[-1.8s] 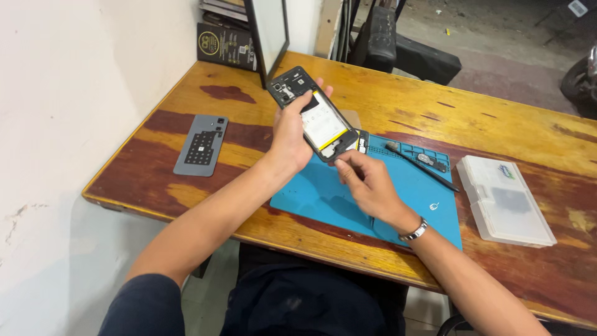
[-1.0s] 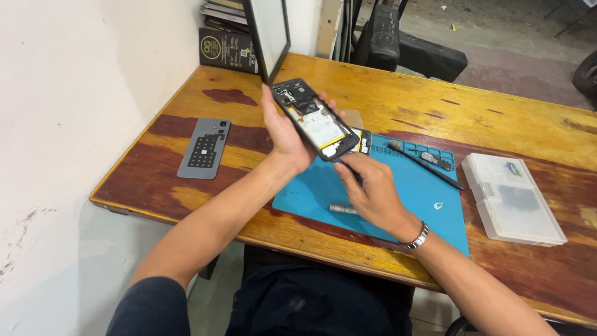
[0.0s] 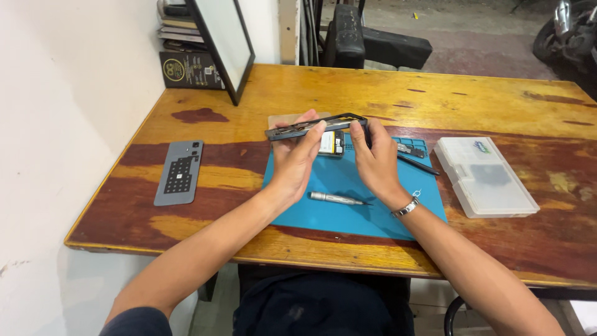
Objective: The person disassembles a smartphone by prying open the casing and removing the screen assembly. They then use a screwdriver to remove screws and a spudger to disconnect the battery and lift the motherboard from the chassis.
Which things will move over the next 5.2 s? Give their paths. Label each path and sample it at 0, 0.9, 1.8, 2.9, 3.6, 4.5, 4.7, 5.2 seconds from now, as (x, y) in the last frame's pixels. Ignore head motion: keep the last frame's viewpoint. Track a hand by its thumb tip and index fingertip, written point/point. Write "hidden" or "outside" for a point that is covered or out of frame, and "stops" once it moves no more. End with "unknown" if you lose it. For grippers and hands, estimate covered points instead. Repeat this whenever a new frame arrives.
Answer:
black smartphone with exposed battery: (315, 127) (294, 124) (279, 118) (290, 126) (321, 164) (313, 159) stops
thin dark blue pry tool: (368, 139) (349, 150) hidden hidden (359, 161) (341, 143) (341, 150) hidden
left hand: (319, 128)/(309, 114) (298, 110)/(272, 99) (286, 110)/(279, 101) (315, 138)/(306, 111) (324, 157)/(329, 150) (321, 154)/(309, 142) stops
right hand: (352, 123)/(362, 141) (329, 141)/(337, 157) (328, 151)/(322, 156) (340, 140)/(334, 135) (353, 131)/(346, 121) (330, 218)/(334, 115) (325, 220)/(332, 127) (320, 212)/(335, 146)

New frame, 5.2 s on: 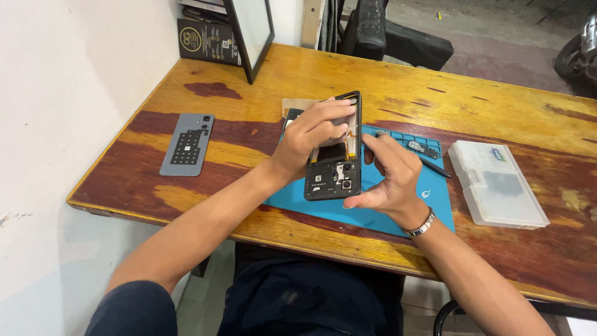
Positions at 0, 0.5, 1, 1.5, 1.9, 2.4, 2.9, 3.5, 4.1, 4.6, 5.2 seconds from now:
black smartphone with exposed battery: (334, 147) (334, 144) (333, 148) (335, 148) (336, 149) (335, 149) (333, 145) (338, 156) (324, 124) stops
thin dark blue pry tool: hidden hidden hidden hidden hidden hidden hidden hidden (385, 123) (368, 151) (366, 146)
left hand: (346, 146)/(340, 131) (347, 141)/(341, 126) (347, 139)/(340, 129) (346, 135)/(338, 130) (349, 135)/(339, 130) (348, 136)/(338, 129) (346, 128)/(334, 126) (349, 144)/(344, 137) (346, 127)/(340, 116) (330, 108)/(335, 109) (335, 113)/(336, 111)
right hand: (338, 202)/(361, 137) (337, 196)/(363, 139) (332, 199)/(361, 139) (337, 201)/(362, 140) (337, 206)/(361, 136) (335, 201)/(360, 137) (331, 191)/(356, 139) (329, 196)/(368, 152) (383, 119)/(388, 119) (354, 137)/(352, 122) (356, 138)/(353, 121)

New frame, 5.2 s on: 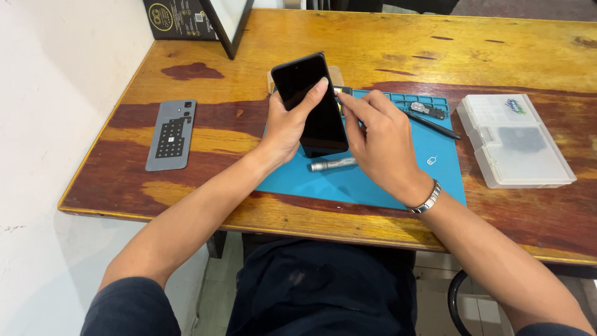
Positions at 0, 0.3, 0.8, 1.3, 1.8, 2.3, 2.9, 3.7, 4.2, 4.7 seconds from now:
black smartphone with exposed battery: (311, 105) (310, 105) (316, 113) (313, 113) (315, 117) (310, 115) (306, 112) (313, 113) (315, 114) (318, 113)
thin dark blue pry tool: (358, 119) (360, 122) (365, 127) (364, 130) (360, 137) (358, 140) (356, 142) (358, 139) (361, 139) (369, 138)
left hand: (321, 86)/(323, 83) (326, 90)/(325, 85) (338, 106)/(334, 94) (310, 89)/(321, 87) (323, 95)/(325, 95) (323, 96)/(319, 92) (317, 84)/(315, 86) (333, 95)/(333, 92) (335, 99)/(336, 92) (343, 109)/(341, 99)
right hand: (346, 112)/(340, 93) (348, 113)/(342, 94) (349, 115)/(350, 107) (349, 116)/(355, 114) (342, 127)/(352, 126) (342, 128)/(355, 130) (341, 130)/(351, 131) (343, 123)/(354, 128) (345, 125)/(344, 110) (349, 123)/(343, 115)

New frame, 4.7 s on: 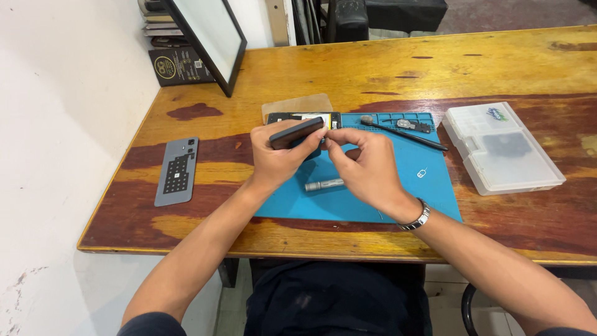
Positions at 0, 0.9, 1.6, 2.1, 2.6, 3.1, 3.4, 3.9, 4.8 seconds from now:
left hand: (321, 132)/(319, 123) (321, 130)/(321, 121) (302, 120)/(304, 118) (304, 123)/(307, 119) (309, 126)/(311, 122) (311, 128)/(312, 124) (314, 130)/(314, 124) (319, 131)/(317, 128) (322, 132)/(321, 123)
right hand: (330, 144)/(325, 137) (331, 138)/(324, 129) (322, 145)/(314, 129) (322, 145)/(315, 129) (322, 144)/(317, 130) (323, 144)/(319, 132) (327, 145)/(320, 130) (328, 144)/(323, 133) (335, 138)/(331, 124)

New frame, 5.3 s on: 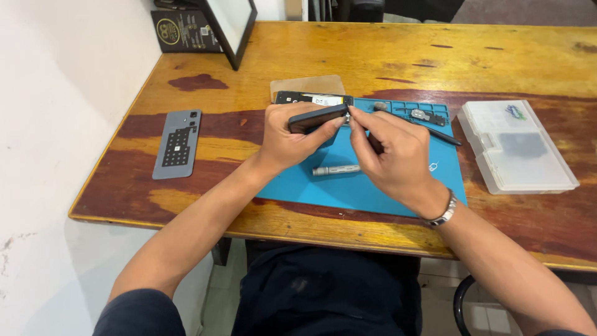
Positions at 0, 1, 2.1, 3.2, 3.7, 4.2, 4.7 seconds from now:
black smartphone with exposed battery: (318, 121) (325, 132) (310, 122) (333, 127) (343, 129) (341, 130) (322, 112)
thin dark blue pry tool: (374, 141) (391, 145) (365, 133) (373, 127) (396, 129) (401, 130) (368, 123)
left hand: (338, 120)/(338, 107) (336, 128)/(337, 112) (331, 117)/(331, 108) (344, 124)/(344, 105) (345, 140)/(347, 113) (343, 145)/(344, 114) (335, 118)/(332, 112)
right hand: (353, 122)/(351, 105) (356, 122)/(354, 121) (348, 121)/(342, 103) (329, 143)/(342, 103) (320, 154)/(361, 123) (323, 156)/(363, 105) (337, 134)/(347, 90)

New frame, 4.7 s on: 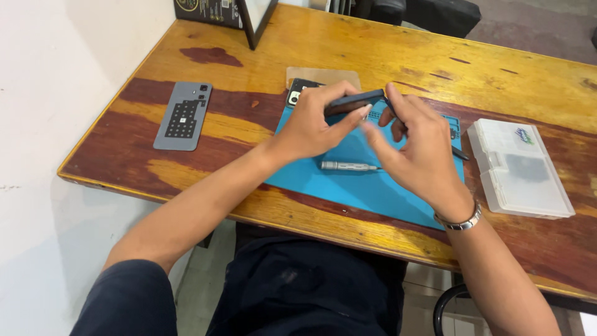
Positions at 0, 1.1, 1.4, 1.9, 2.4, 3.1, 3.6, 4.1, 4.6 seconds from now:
black smartphone with exposed battery: (354, 103) (342, 116) (331, 111) (333, 113) (345, 112) (366, 133) (357, 124) (361, 113) (364, 115)
thin dark blue pry tool: (399, 121) (390, 122) (393, 126) (389, 138) (402, 132) (405, 117) (406, 122) (407, 127) (418, 126)
left hand: (367, 111)/(363, 105) (361, 110)/(367, 102) (345, 88)/(350, 86) (346, 90)/(349, 87) (359, 106)/(367, 80) (361, 147)/(386, 105) (351, 136)/(377, 103) (353, 132)/(384, 91) (353, 133)/(386, 99)
right hand: (365, 128)/(383, 85) (376, 124)/(376, 86) (378, 114)/(382, 95) (373, 124)/(375, 88) (385, 110)/(388, 86) (352, 134)/(394, 118) (386, 122)/(391, 102) (390, 103)/(388, 94) (395, 108)/(392, 102)

